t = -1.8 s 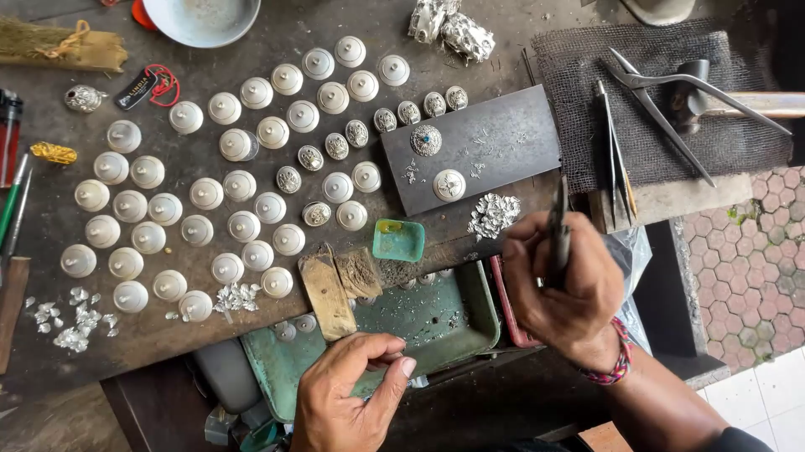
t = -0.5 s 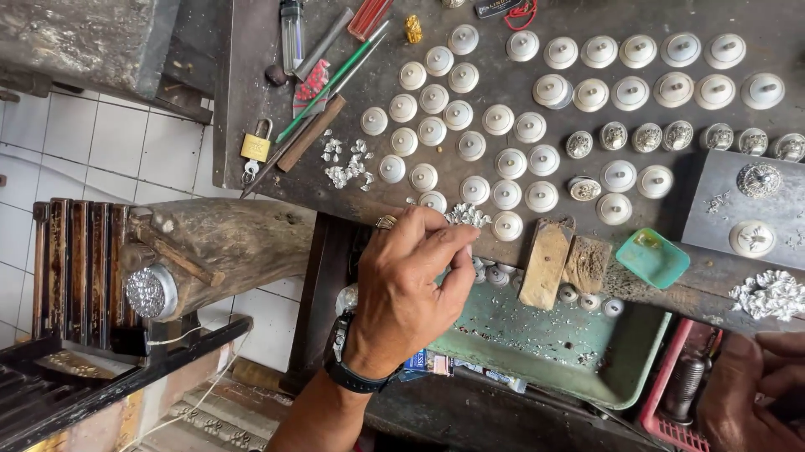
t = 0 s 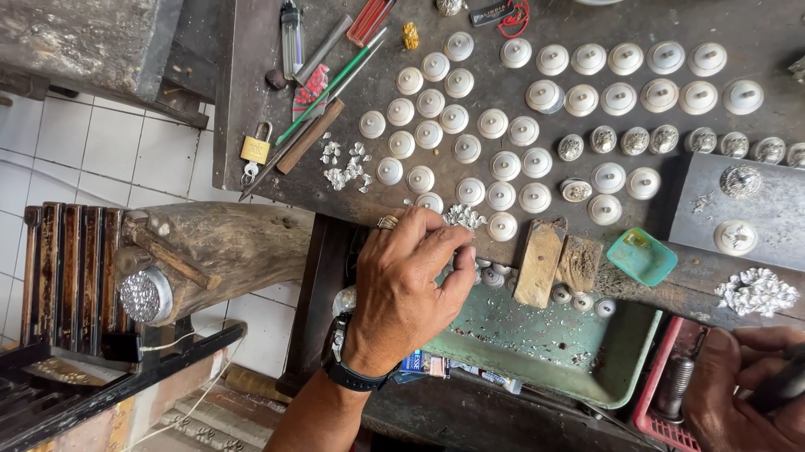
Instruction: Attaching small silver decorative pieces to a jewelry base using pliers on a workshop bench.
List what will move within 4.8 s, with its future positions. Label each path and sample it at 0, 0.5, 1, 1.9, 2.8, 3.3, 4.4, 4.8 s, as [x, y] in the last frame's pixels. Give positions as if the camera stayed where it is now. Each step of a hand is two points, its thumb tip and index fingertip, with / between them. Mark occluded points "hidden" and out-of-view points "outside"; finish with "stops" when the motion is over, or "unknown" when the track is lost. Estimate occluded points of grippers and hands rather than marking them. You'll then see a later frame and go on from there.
gray metal cutting pliers: [780, 387] [759, 386] [653, 419] [647, 403] [666, 386] [653, 377] [546, 374] [547, 373]
tiny silver leaf piece: hidden hidden hidden hidden [605, 385] [570, 371] [513, 327] [515, 327]
left hand: [463, 251]/[468, 238] [469, 257]/[466, 256] [571, 386]/[573, 384] [594, 376]/[588, 357] [595, 384]/[599, 375] [563, 365]/[561, 376] [510, 330]/[499, 334] [512, 331]/[501, 334]
right hand: [719, 334]/[740, 340] [709, 336]/[723, 385] [602, 400]/[640, 434] [629, 397]/[656, 411] [614, 384]/[632, 394] [604, 389]/[632, 421] [540, 402]/[520, 384] [543, 400]/[527, 392]

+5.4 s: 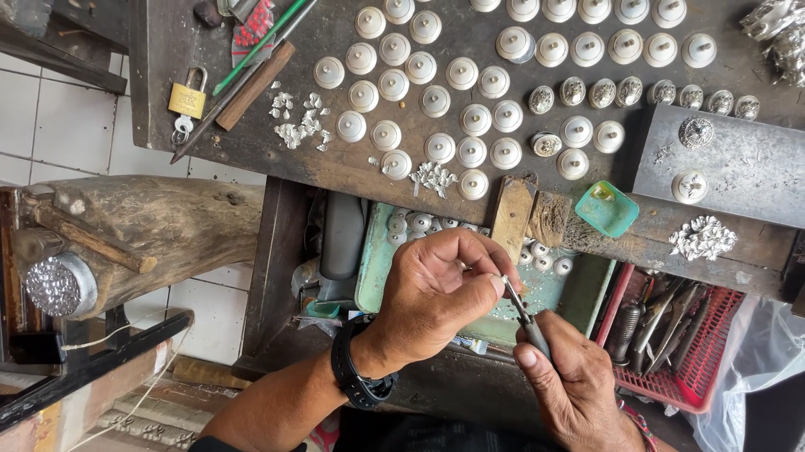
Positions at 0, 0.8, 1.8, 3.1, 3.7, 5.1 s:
gray metal cutting pliers: [530, 326] [625, 327] [549, 332] [551, 335] [633, 362] [539, 335]
tiny silver leaf piece: [503, 279] [560, 328] [517, 297] [514, 295] [570, 341] [514, 291]
left hand: [500, 284]/[491, 288] [540, 334]/[536, 339] [511, 297]/[507, 303] [509, 295]/[504, 300] [563, 342]/[556, 342] [509, 294]/[500, 301]
right hand: [527, 349]/[519, 353] [573, 324]/[610, 361] [552, 361]/[526, 354] [547, 360]/[545, 363] [575, 348]/[621, 344] [537, 363]/[518, 362]

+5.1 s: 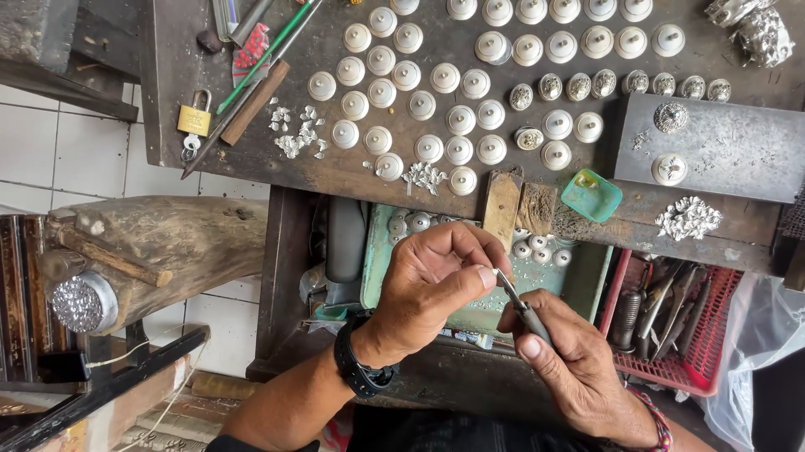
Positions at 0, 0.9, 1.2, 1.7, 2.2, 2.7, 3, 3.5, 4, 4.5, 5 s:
gray metal cutting pliers: [527, 315] [527, 316] [539, 319] [613, 346] [606, 341] [542, 317] [529, 316] [527, 317] [551, 323] [626, 314] [626, 337]
tiny silver leaf piece: [496, 271] [494, 270] [498, 274] [554, 316] [555, 318] [509, 280] [500, 274] [499, 274] [504, 281] [554, 322] hidden
left hand: [491, 274]/[483, 281] [491, 275]/[483, 278] [495, 276]/[490, 282] [548, 318]/[545, 317] [550, 314]/[547, 316] [503, 279]/[499, 284] [494, 271]/[491, 279] [493, 273]/[484, 279] [498, 277]/[495, 286] [547, 314]/[552, 325] [563, 310]/[573, 313]
right hand: [525, 340]/[510, 344] [523, 338]/[518, 344] [533, 342]/[527, 344] [561, 329]/[606, 331] [558, 328]/[599, 338] [544, 343]/[524, 348] [530, 343]/[511, 347] [528, 338]/[509, 337] [541, 341]/[537, 340] [559, 329]/[604, 356] [590, 322]/[625, 347]

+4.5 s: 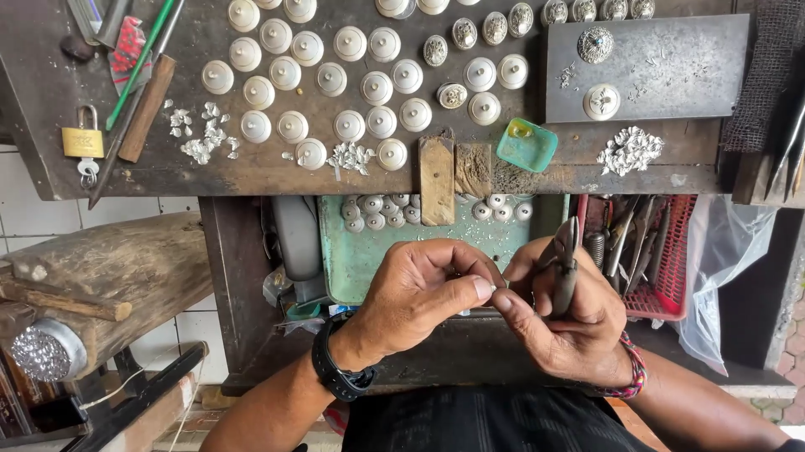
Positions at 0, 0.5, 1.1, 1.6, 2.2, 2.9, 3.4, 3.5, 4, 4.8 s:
gray metal cutting pliers: [565, 266] [566, 291] [765, 148] [695, 196] [640, 221] [639, 221] [632, 200] [625, 213] [553, 319] [566, 306]
left hand: [486, 281]/[494, 292] [501, 275]/[514, 275] [514, 270]/[515, 255] [491, 245]/[485, 242] [333, 174]/[332, 158] [353, 190]/[353, 178] [352, 199]/[351, 203] [369, 207]/[365, 215] [514, 293]/[520, 289] [525, 293]/[522, 294]
right hand: [502, 294]/[549, 313] [529, 282]/[566, 301] [693, 147]/[709, 181] [612, 188]/[612, 224] [589, 195]/[601, 205] [583, 193]/[601, 203] [572, 201]/[595, 249] [569, 209]/[591, 250] [517, 308]/[574, 327] [544, 300]/[569, 308]

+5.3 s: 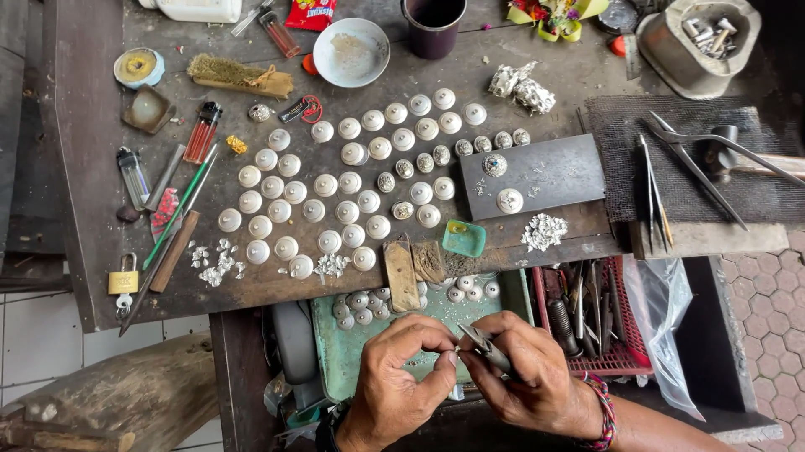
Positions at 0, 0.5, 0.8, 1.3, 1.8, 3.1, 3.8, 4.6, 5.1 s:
gray metal cutting pliers: [488, 350] [449, 332] [426, 351] [429, 350] [428, 349] [487, 358] [430, 353] [437, 352] [489, 358]
tiny silver leaf piece: [457, 349] [396, 331] [375, 327] [373, 326] [377, 325] [443, 347] [373, 330] [378, 330] [426, 346]
left hand: [450, 352]/[450, 356] [391, 336]/[391, 338] [375, 332]/[370, 338] [372, 330]/[365, 338] [377, 329]/[367, 337] [441, 347]/[440, 350] [371, 333]/[367, 338] [374, 334]/[367, 340] [422, 346]/[419, 350]
right hand: [466, 356]/[483, 354] [449, 356]/[458, 374] [428, 372]/[436, 387] [427, 372]/[435, 383] [426, 370]/[433, 374] [452, 352]/[486, 365] [431, 374]/[428, 380] [437, 371]/[456, 381] [450, 364]/[478, 358]

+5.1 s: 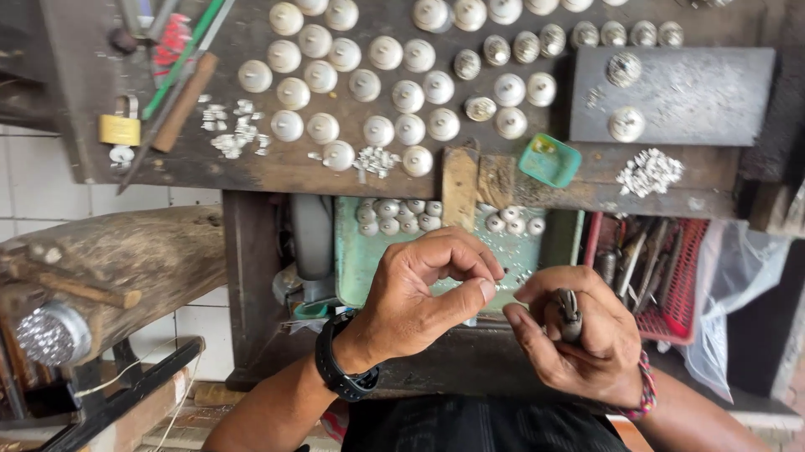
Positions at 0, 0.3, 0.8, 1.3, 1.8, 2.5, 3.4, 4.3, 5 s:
gray metal cutting pliers: [569, 315] [575, 312] [575, 292] [486, 294] [485, 294] [489, 294] [573, 305] [489, 299] [490, 298]
tiny silver leaf piece: [497, 288] [513, 296] [509, 293] [450, 255] [448, 256] [449, 252] [521, 291] [452, 258] [452, 257]
left hand: [492, 286]/[487, 291] [508, 298]/[502, 300] [499, 294]/[495, 298] [445, 256]/[438, 269] [446, 259]/[439, 268] [448, 257]/[443, 266] [513, 294]/[513, 289] [447, 262]/[444, 268] [450, 260]/[441, 268]
right hand: [513, 310]/[556, 313] [522, 305]/[554, 309] [519, 299]/[555, 316] [493, 325]/[480, 336] [488, 323]/[473, 328] [490, 321]/[485, 326] [530, 299]/[563, 305] [491, 329]/[473, 329] [487, 324]/[480, 329]

